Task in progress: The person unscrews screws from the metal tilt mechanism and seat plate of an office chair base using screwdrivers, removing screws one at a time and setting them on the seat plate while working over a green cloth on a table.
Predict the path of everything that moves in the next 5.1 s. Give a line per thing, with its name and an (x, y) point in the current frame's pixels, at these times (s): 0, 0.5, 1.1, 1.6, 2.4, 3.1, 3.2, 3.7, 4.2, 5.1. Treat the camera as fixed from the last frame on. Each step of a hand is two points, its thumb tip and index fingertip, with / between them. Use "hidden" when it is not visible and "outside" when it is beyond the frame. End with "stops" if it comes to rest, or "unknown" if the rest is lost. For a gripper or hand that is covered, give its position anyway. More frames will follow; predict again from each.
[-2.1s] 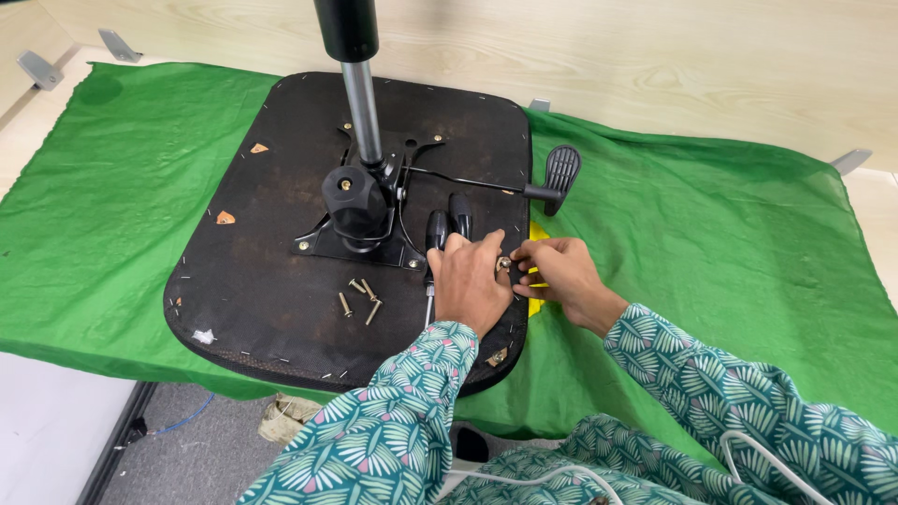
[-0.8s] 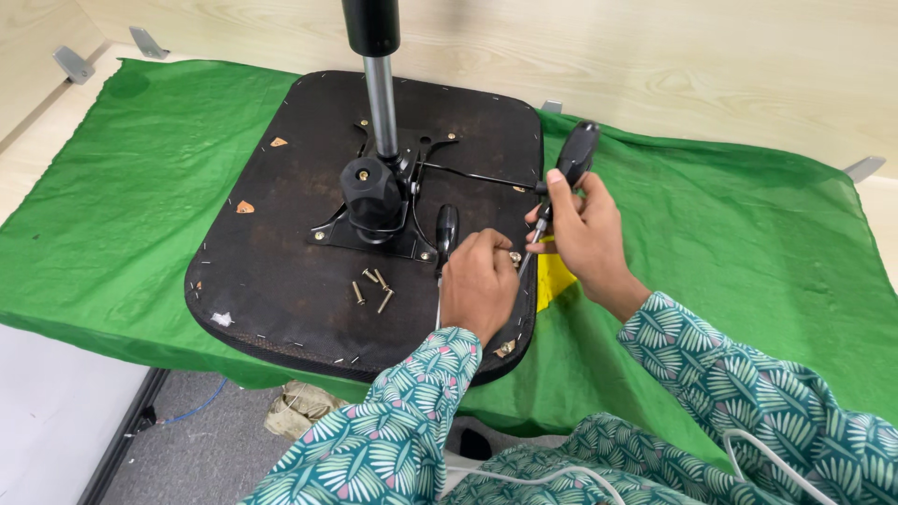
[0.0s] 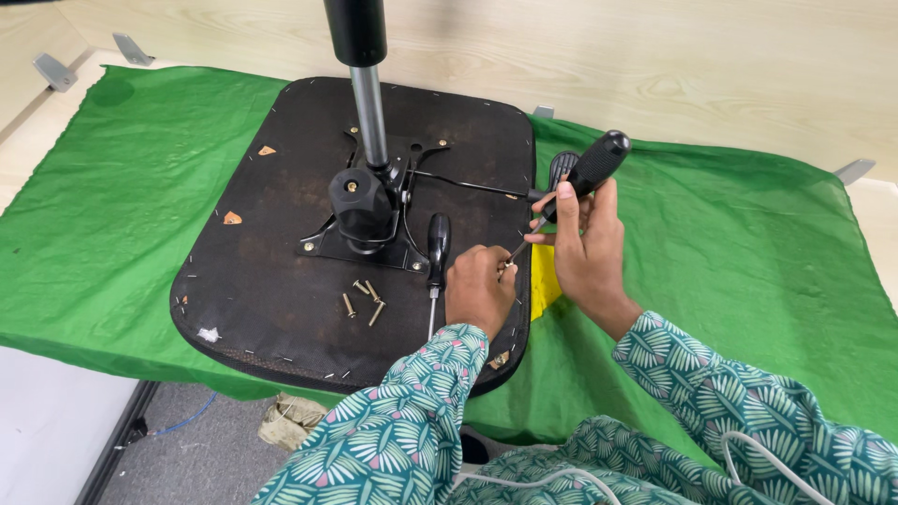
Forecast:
black-handled screwdriver: (560, 205) (561, 205) (550, 203) (536, 203) (543, 195) (537, 194) (537, 195) (525, 186) (540, 203) (532, 194)
left hand: (514, 269)/(507, 258) (514, 266)/(508, 257) (515, 268)/(511, 259) (521, 271)/(508, 262) (523, 252)/(516, 245) (513, 257)/(513, 246) (513, 258)/(513, 239) (512, 257)/(507, 241) (518, 256)/(510, 247) (516, 255)/(519, 240)
right hand: (564, 187)/(563, 184) (563, 187)/(563, 183) (545, 197)/(550, 184) (509, 214)/(538, 200) (527, 199)/(531, 184) (516, 209)/(515, 181) (509, 207)/(516, 191) (513, 209)/(512, 186) (505, 214)/(524, 195) (510, 216)/(511, 186)

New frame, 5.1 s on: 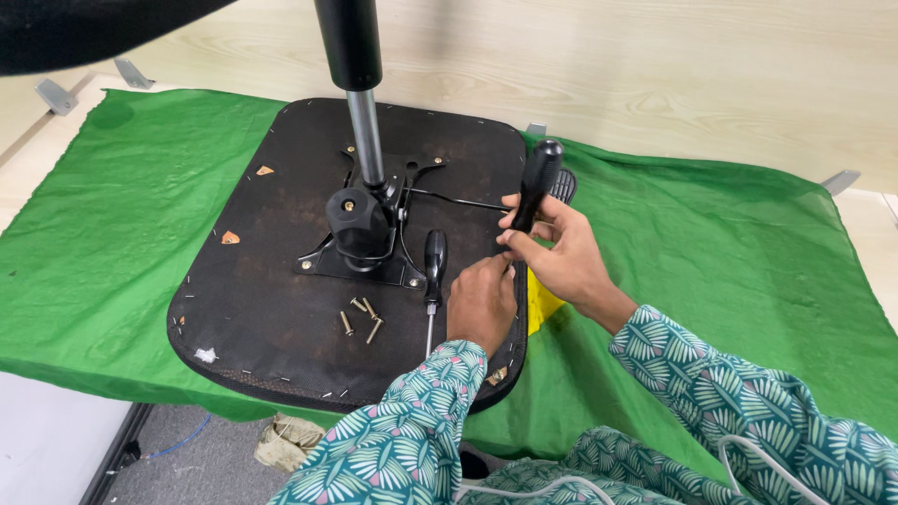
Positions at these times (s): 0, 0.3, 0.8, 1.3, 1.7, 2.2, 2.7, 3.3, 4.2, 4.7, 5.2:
black-handled screwdriver: (526, 210) (533, 213) (541, 210) (538, 209) (544, 220) (538, 218) (537, 217) (542, 222) (534, 225) (532, 220) (527, 220)
right hand: (504, 232)/(505, 203) (504, 228)/(526, 215) (519, 216)/(524, 194) (512, 216)/(510, 197) (498, 229)/(512, 208) (501, 232)/(517, 215) (504, 231)/(523, 215) (505, 229)/(530, 214) (515, 239)/(505, 210) (499, 235)/(501, 224) (506, 229)/(503, 206)

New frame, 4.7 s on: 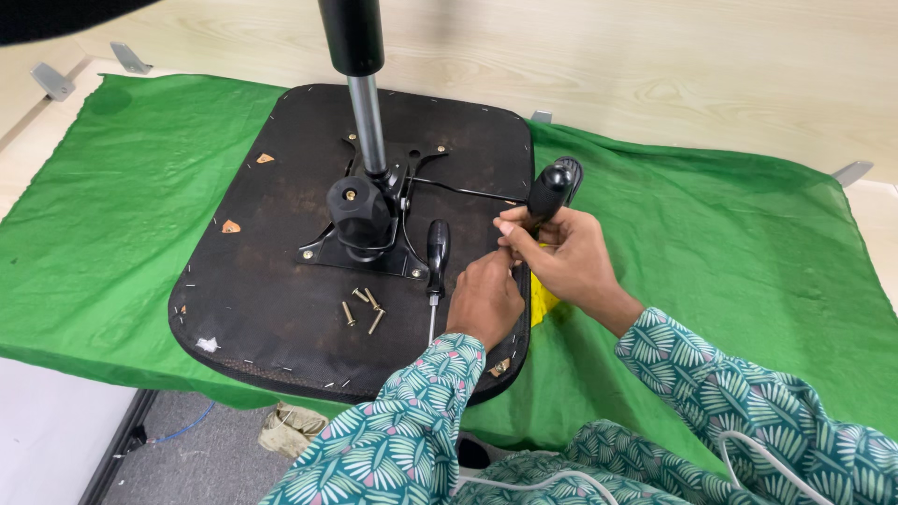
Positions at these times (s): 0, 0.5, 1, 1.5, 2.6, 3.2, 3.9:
black-handled screwdriver: (537, 213) (532, 213) (532, 207) (509, 228) (588, 109) (587, 100) (584, 108)
left hand: (510, 269)/(514, 255) (509, 265)/(514, 255) (505, 275)/(503, 247) (395, 283)/(372, 275) (499, 158)/(503, 160) (522, 179)/(518, 173) (524, 183)/(509, 178)
right hand: (503, 229)/(505, 218) (510, 223)/(507, 198) (504, 206)/(516, 202) (481, 230)/(498, 244) (571, 105)/(579, 96) stops

